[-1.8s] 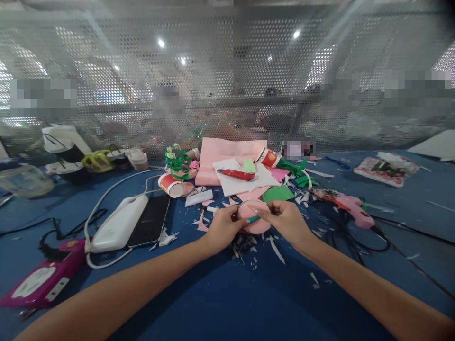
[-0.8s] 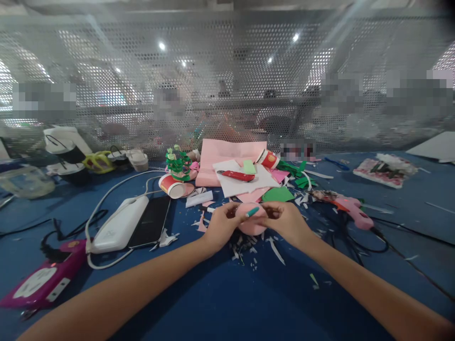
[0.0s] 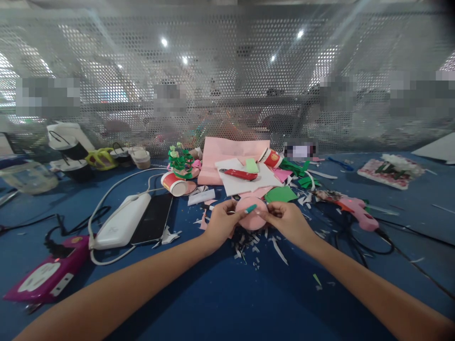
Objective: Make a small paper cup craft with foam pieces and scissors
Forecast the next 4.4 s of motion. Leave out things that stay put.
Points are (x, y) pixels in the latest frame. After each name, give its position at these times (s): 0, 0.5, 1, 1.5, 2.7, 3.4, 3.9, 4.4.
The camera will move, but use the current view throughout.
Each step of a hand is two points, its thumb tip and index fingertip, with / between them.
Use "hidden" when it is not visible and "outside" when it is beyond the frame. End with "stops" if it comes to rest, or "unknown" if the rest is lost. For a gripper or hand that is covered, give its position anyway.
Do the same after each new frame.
round pink foam disc: (252, 213) (253, 214) (252, 214) (255, 217) (251, 212) (251, 212) (257, 219) (260, 223)
left hand: (250, 208)/(243, 213) (252, 213)/(244, 212) (252, 212)/(246, 211) (254, 220)/(249, 212) (246, 209)/(245, 208) (246, 208)/(246, 208) (255, 220)/(255, 210) (257, 223)/(254, 214)
right hand: (256, 212)/(266, 220) (257, 212)/(266, 221) (257, 212)/(263, 218) (257, 209)/(277, 222) (252, 217)/(258, 216) (254, 213)/(260, 218) (257, 209)/(271, 219) (263, 203)/(277, 219)

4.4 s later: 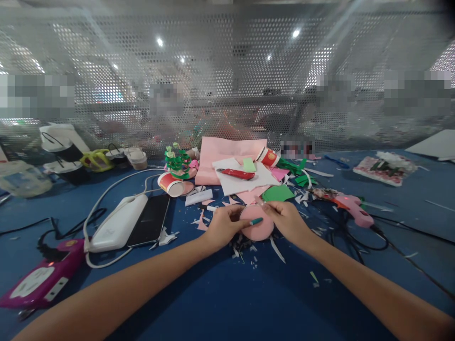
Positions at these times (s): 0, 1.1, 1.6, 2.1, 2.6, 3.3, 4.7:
round pink foam disc: (257, 223) (255, 221) (255, 220) (252, 214) (252, 213) (267, 196) (254, 212)
left hand: (254, 223)/(252, 214) (254, 221)/(252, 214) (254, 221)/(251, 214) (250, 212)/(245, 210) (246, 209)/(247, 210) (241, 204)/(238, 206) (245, 206)/(245, 185)
right hand: (259, 202)/(273, 218) (256, 209)/(263, 220) (265, 195)/(265, 207) (273, 190)/(274, 205) (251, 220)/(262, 225) (264, 197)/(268, 207) (256, 217)/(254, 217)

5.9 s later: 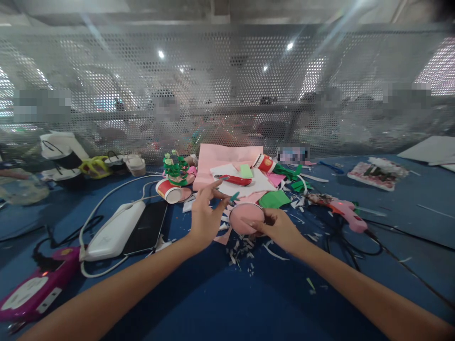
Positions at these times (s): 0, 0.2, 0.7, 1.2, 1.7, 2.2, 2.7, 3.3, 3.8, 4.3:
round pink foam disc: (247, 219) (250, 215) (254, 208) (256, 206) (255, 208) (249, 219) (248, 221) (251, 218) (253, 212) (256, 207)
left hand: (225, 198)/(222, 182) (210, 185)/(213, 175) (229, 201)/(227, 194) (229, 199)/(225, 184) (228, 197)/(231, 186) (241, 209)/(237, 208) (231, 210)/(233, 214) (222, 194)/(222, 202) (227, 197)/(219, 213) unknown
right hand: (248, 227)/(253, 227) (249, 222)/(254, 223) (254, 213)/(257, 215) (255, 209)/(257, 215) (254, 213)/(256, 214) (249, 223)/(258, 228) (248, 228)/(258, 231) (251, 224)/(253, 223) (253, 219)/(252, 217) (257, 210)/(257, 214)

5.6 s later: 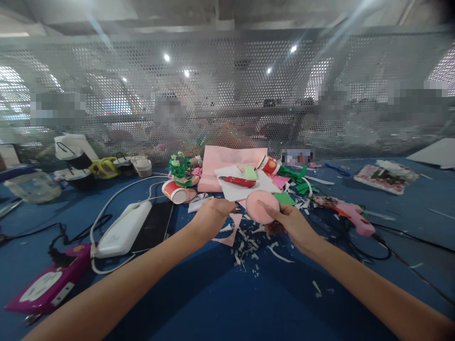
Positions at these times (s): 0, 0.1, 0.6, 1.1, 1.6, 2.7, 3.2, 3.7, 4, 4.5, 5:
round pink foam disc: (262, 207) (262, 207) (264, 205) (266, 203) (267, 202) (258, 213) (259, 212) (261, 201) (255, 205) (253, 211) (254, 211)
left hand: (232, 209)/(233, 214) (229, 210)/(232, 214) (234, 209)/(232, 212) (227, 207)/(238, 206) (241, 215)/(220, 223) (244, 205)/(239, 222) (235, 198)/(238, 202) (241, 203)/(239, 209) (240, 207)/(238, 212) (235, 207)/(234, 214) (234, 209)/(235, 214)
right hand: (263, 208)/(264, 215) (263, 208)/(264, 214) (265, 206)/(265, 213) (267, 205)/(269, 213) (269, 202)/(270, 211) (259, 213)/(256, 219) (262, 210)/(263, 221) (265, 206)/(261, 210) (255, 213)/(247, 219) (250, 226)/(242, 226) (251, 222)/(245, 229)

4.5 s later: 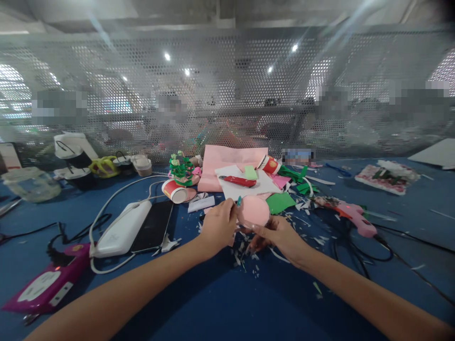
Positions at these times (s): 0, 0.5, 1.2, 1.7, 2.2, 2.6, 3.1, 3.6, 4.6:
round pink foam disc: (253, 211) (254, 211) (256, 210) (262, 202) (251, 215) (230, 191) (254, 214) (257, 212) (288, 184)
left hand: (235, 207)/(234, 214) (235, 209)/(235, 214) (234, 206)/(234, 212) (222, 196)/(221, 202) (249, 213)/(244, 203) (227, 187)/(225, 186) (253, 208)/(253, 200) (264, 245)/(263, 241) (244, 204)/(240, 202)
right hand: (251, 226)/(242, 226) (252, 222)/(246, 229) (252, 222)/(248, 230) (263, 210)/(253, 215) (255, 218)/(258, 230) (265, 208)/(273, 232) (253, 223)/(257, 229) (262, 215)/(250, 224) (293, 185)/(284, 192)

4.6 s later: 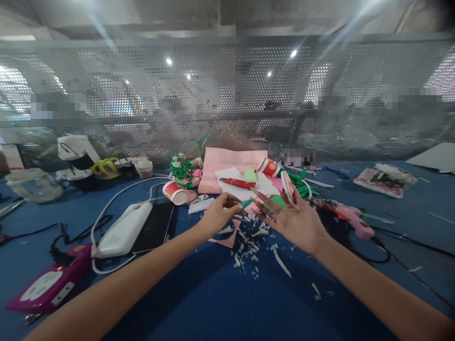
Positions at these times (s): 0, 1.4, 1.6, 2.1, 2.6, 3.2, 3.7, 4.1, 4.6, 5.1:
round pink foam disc: (287, 187) (255, 216) (257, 217) (256, 219) (254, 222) (253, 215) (253, 219) (251, 216) stops
left hand: (244, 205)/(240, 204) (251, 215)/(250, 199) (252, 214)/(252, 200) (255, 225)/(247, 221) (251, 227)/(248, 223) (254, 217)/(247, 219) (256, 222)/(247, 226) (253, 217)/(247, 218) (253, 216)/(248, 214) (252, 216)/(248, 214)
right hand: (292, 187)/(283, 194) (254, 225)/(256, 240) (258, 221)/(260, 236) (260, 218)/(265, 230) (261, 224)/(256, 228) (262, 211)/(265, 225) (265, 212)/(275, 229) (267, 206)/(270, 223) (270, 208)/(278, 213) (273, 201)/(266, 204)

